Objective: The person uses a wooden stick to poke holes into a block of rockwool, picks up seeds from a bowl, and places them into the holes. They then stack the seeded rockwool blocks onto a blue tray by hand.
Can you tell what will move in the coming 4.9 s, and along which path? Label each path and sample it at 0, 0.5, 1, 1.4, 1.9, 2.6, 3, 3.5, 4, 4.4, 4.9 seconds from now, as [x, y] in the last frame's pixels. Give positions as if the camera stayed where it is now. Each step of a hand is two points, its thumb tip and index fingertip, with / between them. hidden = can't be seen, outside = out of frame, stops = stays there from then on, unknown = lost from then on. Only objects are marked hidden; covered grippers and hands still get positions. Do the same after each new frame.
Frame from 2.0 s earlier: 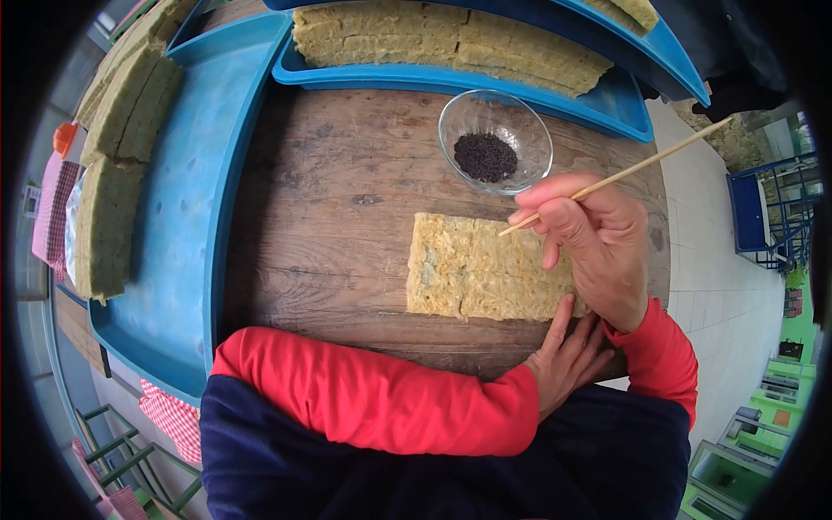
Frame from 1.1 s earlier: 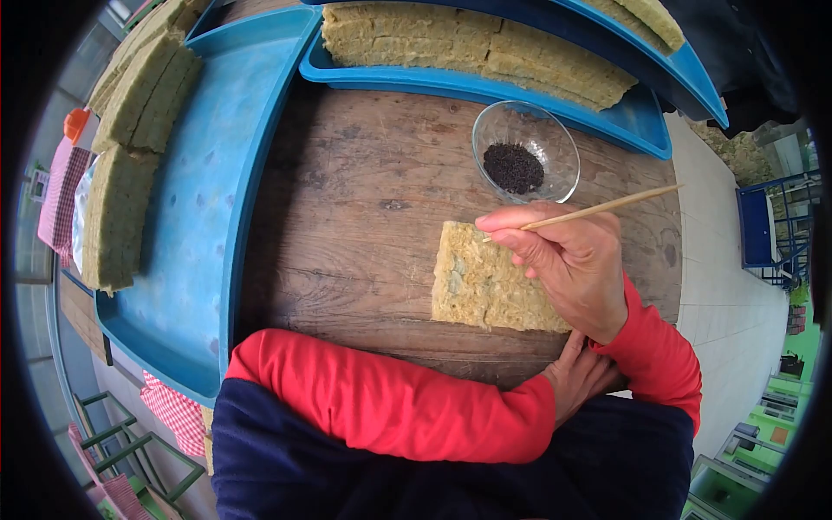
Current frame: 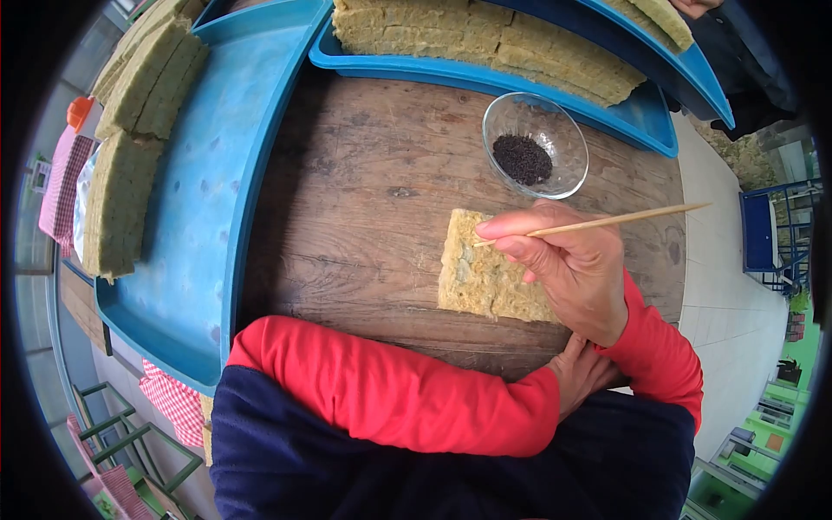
thin wooden stick: [591, 224] [579, 226] [588, 222] [624, 211] [621, 230] [690, 216] [716, 294] [626, 323] [631, 371] [675, 343] [684, 318]
yellow rockwool block with poked holes: [517, 268] [517, 268] [517, 268] [517, 268] [517, 268] [517, 268] [517, 268] [527, 266] [529, 334] [529, 334] [539, 334]
right hand: [499, 241]/[485, 224] [489, 247]/[479, 233] [494, 244]/[484, 230] [525, 238]/[510, 228] [544, 245]/[533, 235] [609, 230]/[590, 219] [691, 274]/[675, 250] [603, 307]/[631, 264] [616, 348]/[633, 314] [664, 332]/[641, 313] [680, 320]/[662, 292]

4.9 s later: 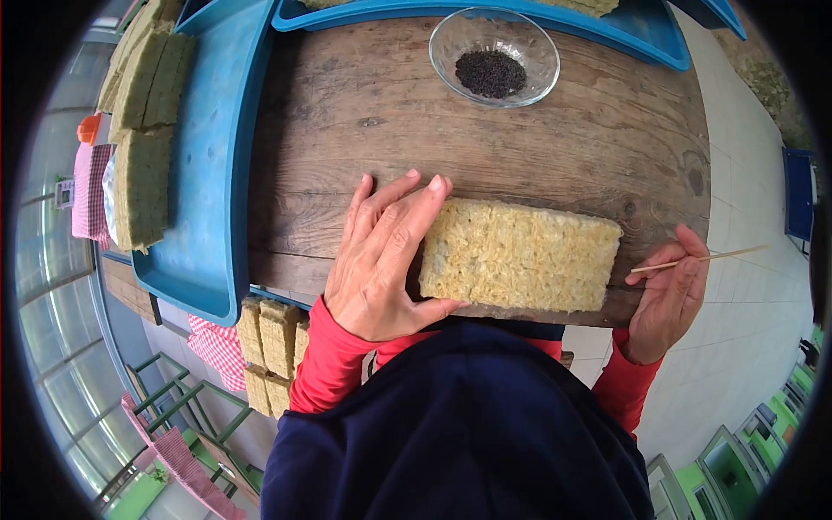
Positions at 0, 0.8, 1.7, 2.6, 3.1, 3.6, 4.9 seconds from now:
thin wooden stick: [699, 259] [708, 252] [709, 253] [708, 249] [704, 247] [684, 252] [679, 258]
yellow rockwool block with poked holes: [520, 256] [523, 254] [526, 254] [531, 256] [530, 256] [524, 237] [527, 255]
left hand: [451, 299]/[444, 177] [447, 294]/[441, 175] [449, 292]/[448, 175] [449, 287]/[445, 178] [446, 284]/[444, 182] [441, 273]/[424, 168] [453, 287]/[429, 178]
right hand: [695, 259]/[676, 224] [705, 263]/[680, 224] [704, 266]/[680, 226] [697, 260]/[673, 229] [694, 258]/[672, 227] [684, 251]/[648, 254] [665, 262]/[629, 263]

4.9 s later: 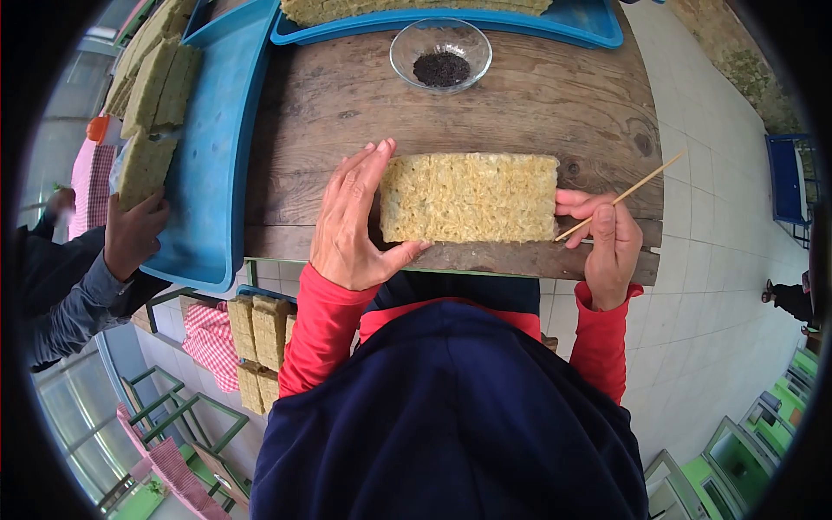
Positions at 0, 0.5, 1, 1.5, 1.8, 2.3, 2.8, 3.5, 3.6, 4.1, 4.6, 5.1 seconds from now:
thin wooden stick: [620, 198] [622, 197] [628, 196] [628, 195] [612, 193] [579, 143] [571, 152] stops
yellow rockwool block with poked holes: [469, 198] [459, 198] [454, 197] [454, 198] [453, 197] [459, 199] [458, 194] hidden hidden outside outside outside
left hand: [418, 244]/[387, 143] [418, 244]/[387, 143] [416, 243]/[387, 144] [417, 242]/[388, 143] [420, 238]/[389, 141] [406, 241]/[348, 155] [363, 220]/[321, 161] [346, 206]/[306, 155] [344, 205]/[307, 155] [347, 204]/[315, 157] [348, 204]/[318, 157] [351, 203]/[324, 157]
right hand: [604, 200]/[574, 209] [605, 200]/[574, 210] [606, 200]/[575, 210] [604, 200]/[574, 209] [595, 196]/[568, 206] [589, 179]/[598, 157] [438, 253]/[416, 170] unknown

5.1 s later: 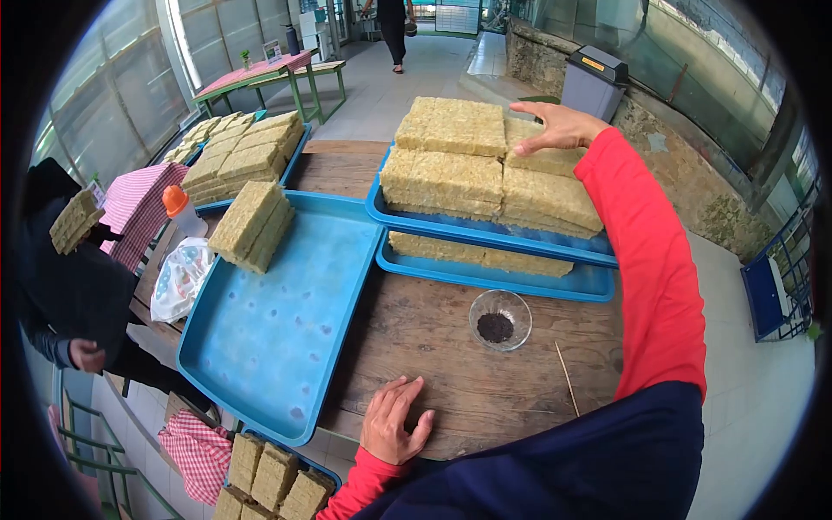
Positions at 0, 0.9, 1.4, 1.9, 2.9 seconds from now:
yellow rockwool block: [549, 146] [548, 115] [543, 123] [539, 128] [567, 139]
left hand: [430, 414]/[421, 382] [427, 411]/[420, 383] [427, 411]/[420, 383] [427, 410]/[421, 383] [505, 450]/[515, 425]
right hand: [513, 150]/[509, 103] [551, 136]/[541, 96] [545, 141]/[535, 103] [539, 143]/[528, 113] [566, 394]/[585, 390]

